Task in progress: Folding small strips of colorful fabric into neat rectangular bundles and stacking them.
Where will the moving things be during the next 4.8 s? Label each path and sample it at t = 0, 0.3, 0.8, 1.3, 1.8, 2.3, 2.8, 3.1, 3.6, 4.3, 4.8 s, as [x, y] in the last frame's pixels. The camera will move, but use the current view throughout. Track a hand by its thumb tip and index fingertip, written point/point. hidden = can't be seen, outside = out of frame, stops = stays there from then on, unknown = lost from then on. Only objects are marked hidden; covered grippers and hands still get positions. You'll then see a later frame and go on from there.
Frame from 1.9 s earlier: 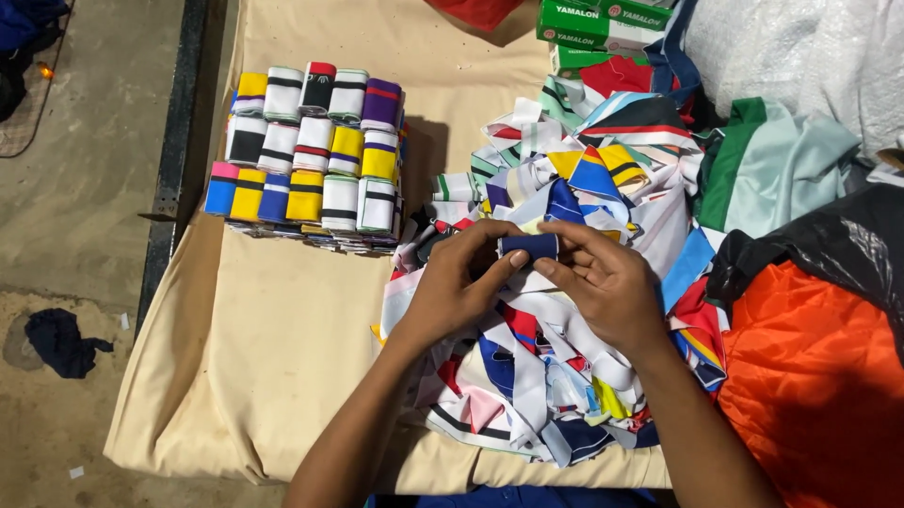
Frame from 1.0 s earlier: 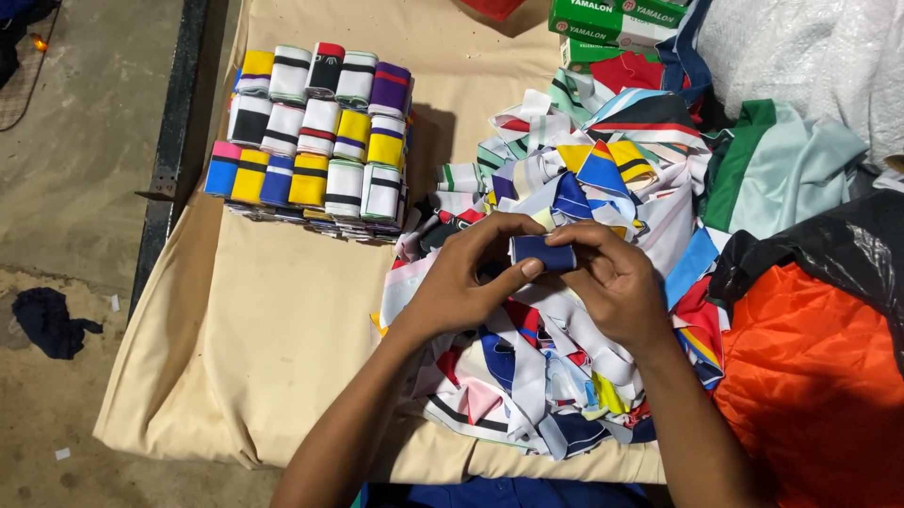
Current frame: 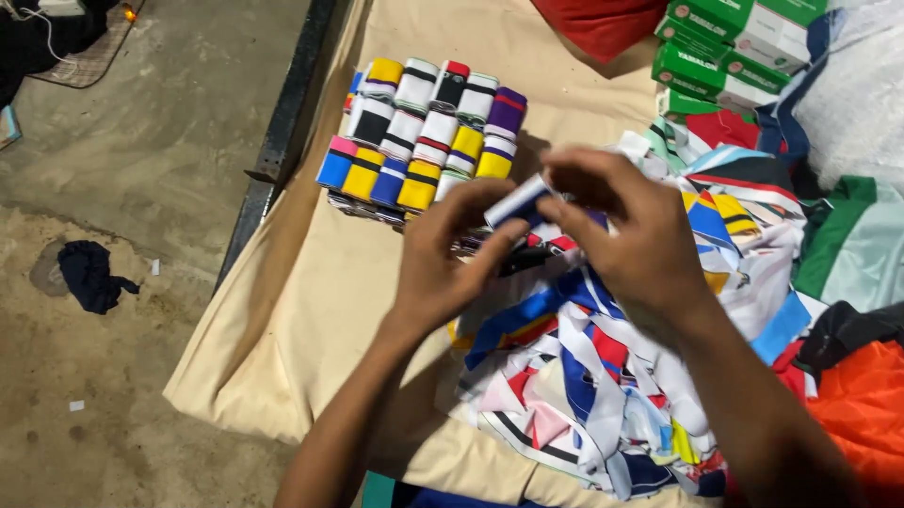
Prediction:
navy blue folded fabric bundle: [520, 205] [413, 63] [396, 81] [425, 84] stops
yellow fabric strip with black stripe and cream back: [732, 214] [732, 214] [732, 214] [732, 214] [732, 214] [732, 214] [698, 261] [726, 343] [683, 308] [688, 334] [704, 373]
left hand: [523, 227]/[512, 190] [382, 148]/[376, 130] [411, 138]/[388, 96] [433, 120]/[406, 60] [644, 340]/[654, 308] [647, 320]/[660, 305] [657, 312]/[673, 269] [708, 360]/[747, 297] [670, 336]/[664, 288] [732, 287]/[701, 334] [779, 211]/[696, 272]
right hand: [542, 211]/[546, 155] [425, 45]/[430, 14] [405, 67]/[398, 51] [520, 108]/[515, 72] [689, 352]/[696, 302] [761, 384]/[767, 353] [731, 294]/[722, 274] [758, 363]/[772, 342] [699, 293]/[694, 321] [670, 367]/[677, 361] outside

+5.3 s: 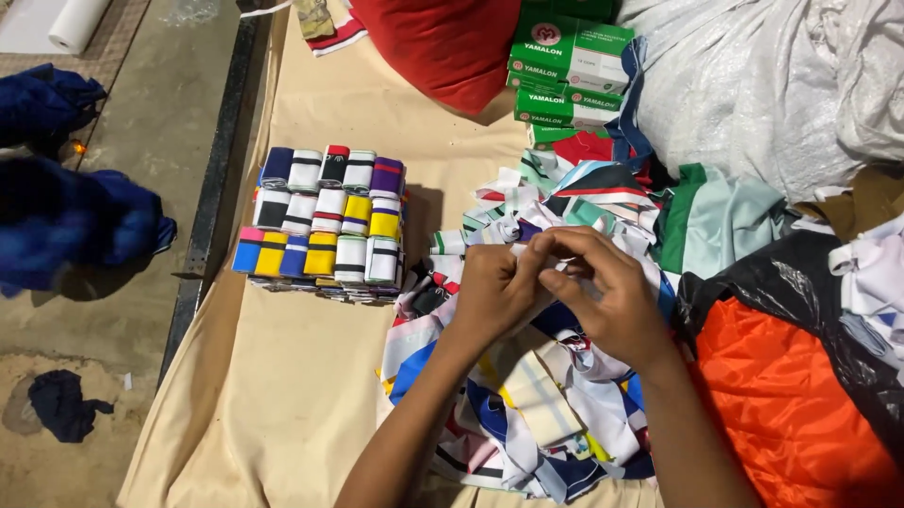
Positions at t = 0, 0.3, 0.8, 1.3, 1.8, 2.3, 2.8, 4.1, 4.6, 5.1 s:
yellow fabric strip with black stripe and cream back: [530, 332] [527, 323] [528, 296] [534, 294] [535, 294] [534, 290] [536, 285] [535, 279] stops
left hand: [542, 237]/[515, 296] [534, 262]/[512, 299] [521, 260]/[522, 269] [526, 267]/[522, 264] [534, 270]/[532, 264] [529, 272]/[529, 269] [525, 275]/[529, 263] [529, 281]/[532, 265] [536, 285]/[532, 269] [524, 281]/[527, 264]
right hand: [544, 270]/[539, 242] [540, 278]/[534, 264] [539, 274]/[536, 269] [548, 264]/[539, 269] [550, 273]/[542, 276] [540, 277]/[539, 271] [547, 275]/[542, 266] [551, 288]/[547, 253] [552, 281]/[547, 273] [550, 284]/[548, 273]

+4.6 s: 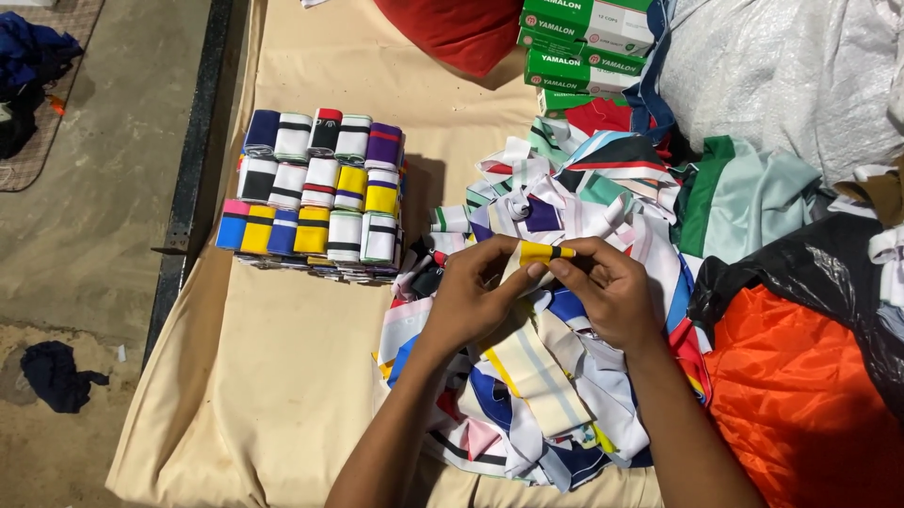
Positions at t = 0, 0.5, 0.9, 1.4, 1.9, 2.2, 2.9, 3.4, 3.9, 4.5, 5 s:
yellow fabric strip with black stripe and cream back: [542, 257] [540, 256] [544, 255] [543, 256] [544, 263] [539, 276] [544, 257] [548, 260] [556, 261] [553, 261] [548, 267]
left hand: [542, 269]/[538, 252] [529, 265]/[533, 246] [529, 263]/[533, 244] [527, 264]/[531, 246] [529, 271]/[535, 254] [517, 264]/[538, 256] [534, 278]/[520, 218] [533, 274]/[536, 257] [530, 273]/[536, 253] [537, 275]/[541, 256] [536, 280]/[540, 258]

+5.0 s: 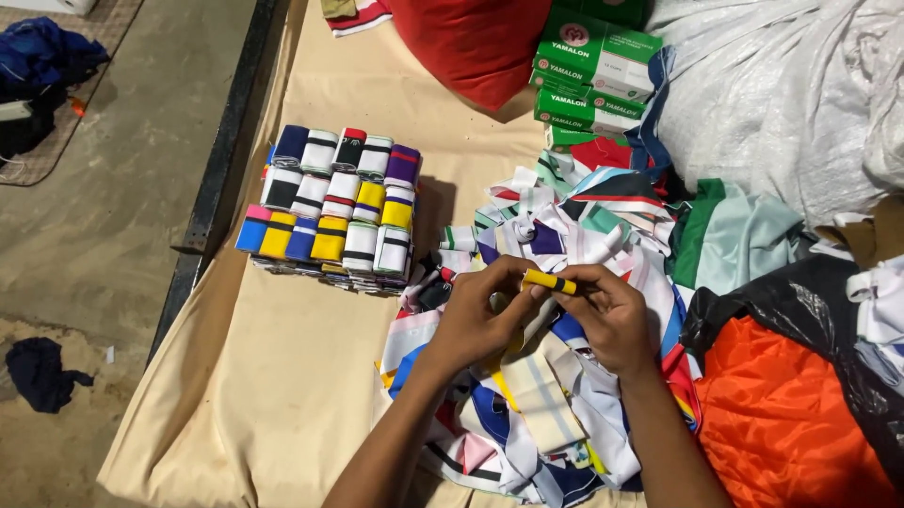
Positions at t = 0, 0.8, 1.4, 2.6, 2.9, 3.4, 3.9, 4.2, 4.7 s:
yellow fabric strip with black stripe and cream back: [549, 284] [551, 283] [547, 278] [534, 265] [536, 267] [537, 265] [540, 273] [536, 278] [548, 269]
left hand: [538, 293]/[543, 274] [534, 284]/[547, 268] [541, 283]/[544, 250] [529, 270]/[530, 258] [529, 267]/[535, 262] [529, 273]/[527, 265] [513, 266]/[532, 258] [529, 274]/[536, 254] [543, 271]/[545, 259]
right hand: [559, 292]/[557, 275] [561, 290]/[559, 272] [561, 287]/[555, 271] [548, 274]/[541, 265] [543, 282]/[539, 270] [547, 279]/[543, 269] [551, 282]/[548, 267] [565, 280]/[549, 256] [557, 277]/[556, 246]

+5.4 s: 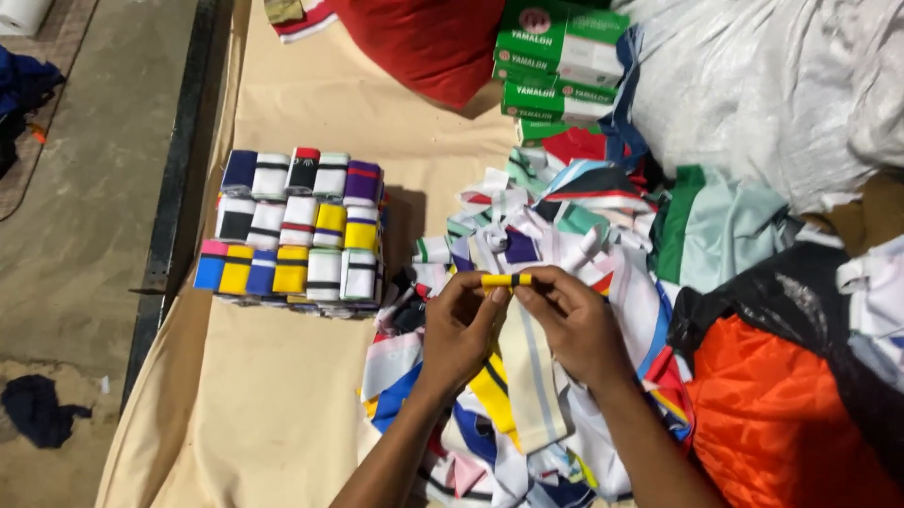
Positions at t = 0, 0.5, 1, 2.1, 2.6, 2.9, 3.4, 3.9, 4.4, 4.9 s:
yellow fabric strip with black stripe and cream back: [507, 282] [512, 294] [509, 299] [510, 286] [508, 297] [511, 288] [505, 285] [517, 299] [507, 292] [506, 291]
left hand: [500, 290]/[499, 277] [504, 298]/[506, 276] [501, 301]/[504, 277] [504, 292]/[503, 278] [501, 299]/[506, 279] [508, 303]/[490, 267] [491, 296]/[492, 278] [503, 310]/[505, 292] [491, 302]/[495, 288] [489, 295]/[493, 280]
right hand: [521, 293]/[516, 277] [524, 295]/[516, 277] [543, 300]/[525, 280] [529, 297]/[522, 282] [542, 293]/[522, 269] [524, 298]/[519, 270] [524, 300]/[517, 282] [520, 305]/[510, 282] stops

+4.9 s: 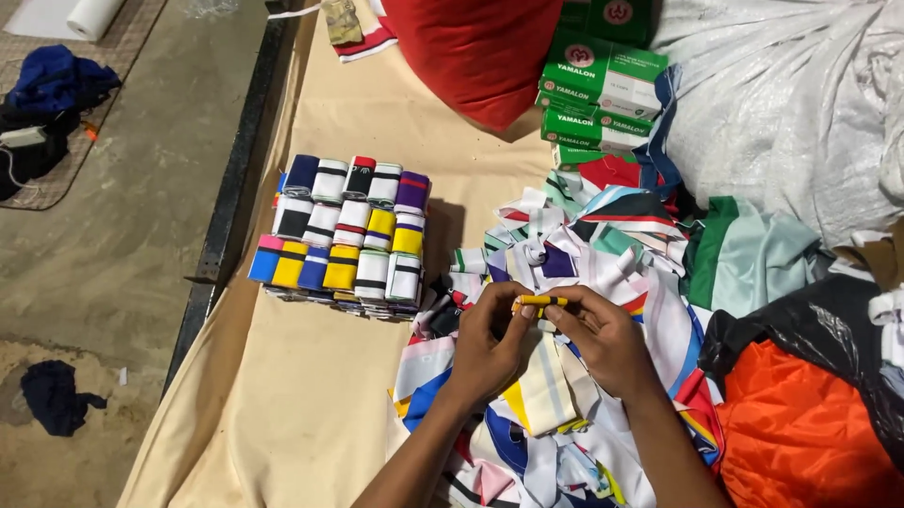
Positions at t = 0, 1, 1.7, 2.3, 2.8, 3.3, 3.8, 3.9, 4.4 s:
right hand: [552, 311]/[543, 296] [556, 305]/[549, 289] [559, 310]/[553, 292] [580, 311]/[552, 289] [554, 310]/[549, 296] [561, 311]/[553, 293] stops

